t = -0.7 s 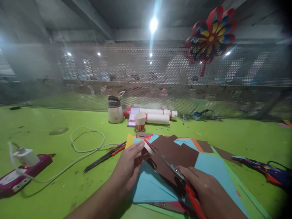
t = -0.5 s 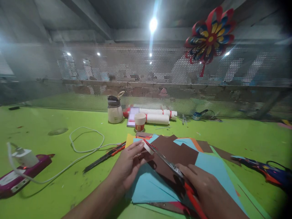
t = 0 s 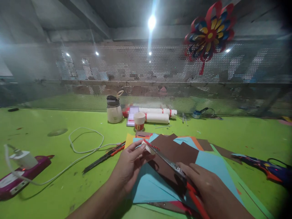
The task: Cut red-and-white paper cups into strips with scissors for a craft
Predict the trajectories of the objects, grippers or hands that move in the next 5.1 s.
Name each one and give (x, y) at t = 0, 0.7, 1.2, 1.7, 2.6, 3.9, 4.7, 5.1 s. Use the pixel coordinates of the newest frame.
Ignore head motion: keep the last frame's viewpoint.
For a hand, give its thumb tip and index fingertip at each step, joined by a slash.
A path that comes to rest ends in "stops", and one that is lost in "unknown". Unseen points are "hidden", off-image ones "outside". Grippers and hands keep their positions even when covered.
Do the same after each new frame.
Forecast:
left hand: (147, 144)/(149, 141) (147, 145)/(149, 141) (148, 144)/(146, 139) (148, 144)/(146, 139) (151, 146)/(148, 140) (146, 144)/(144, 133) (147, 144)/(151, 138) (146, 143)/(150, 138)
right hand: (192, 188)/(174, 170) (191, 186)/(176, 174) (190, 186)/(173, 169) (191, 188)/(173, 168) (189, 187)/(174, 170) (196, 185)/(175, 163) (194, 184)/(175, 162) (194, 182)/(176, 161)

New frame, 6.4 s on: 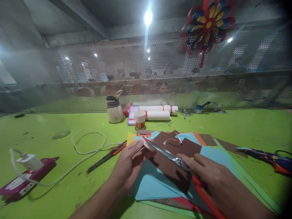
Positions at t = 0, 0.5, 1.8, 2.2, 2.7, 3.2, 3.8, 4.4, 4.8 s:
left hand: (145, 142)/(150, 140) (144, 143)/(150, 140) (148, 144)/(151, 136) (147, 143)/(151, 137) (149, 142)/(150, 135) (150, 144)/(150, 135) (150, 144)/(149, 134) (145, 141)/(145, 134) (145, 141)/(144, 135)
right hand: (197, 179)/(178, 159) (196, 181)/(179, 163) (199, 181)/(178, 162) (197, 182)/(178, 162) (196, 182)/(178, 165) (196, 184)/(177, 165) (194, 183)/(177, 170) (194, 181)/(177, 168) (198, 185)/(177, 165)

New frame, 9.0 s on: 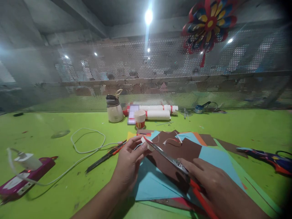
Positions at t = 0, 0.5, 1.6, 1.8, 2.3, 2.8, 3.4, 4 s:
right hand: (196, 186)/(177, 164) (195, 186)/(178, 167) (194, 188)/(178, 168) (193, 188)/(178, 169) (197, 185)/(179, 165) (184, 188)/(172, 180) (192, 186)/(177, 172) (187, 190)/(178, 170)

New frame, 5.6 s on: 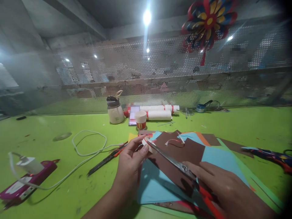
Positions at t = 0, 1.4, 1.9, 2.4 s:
scissors with red and yellow handles: (184, 168) (191, 158) (190, 149) (184, 156)
red-and-white paper cup base: (148, 145) (152, 147) (148, 151) (154, 155)
left hand: (149, 143)/(147, 137) (149, 144)/(146, 133) (143, 142)/(151, 140) (154, 148)/(155, 140)
right hand: (198, 189)/(183, 170) (198, 178)/(183, 165) (202, 156)/(193, 146) (192, 165)/(187, 156)

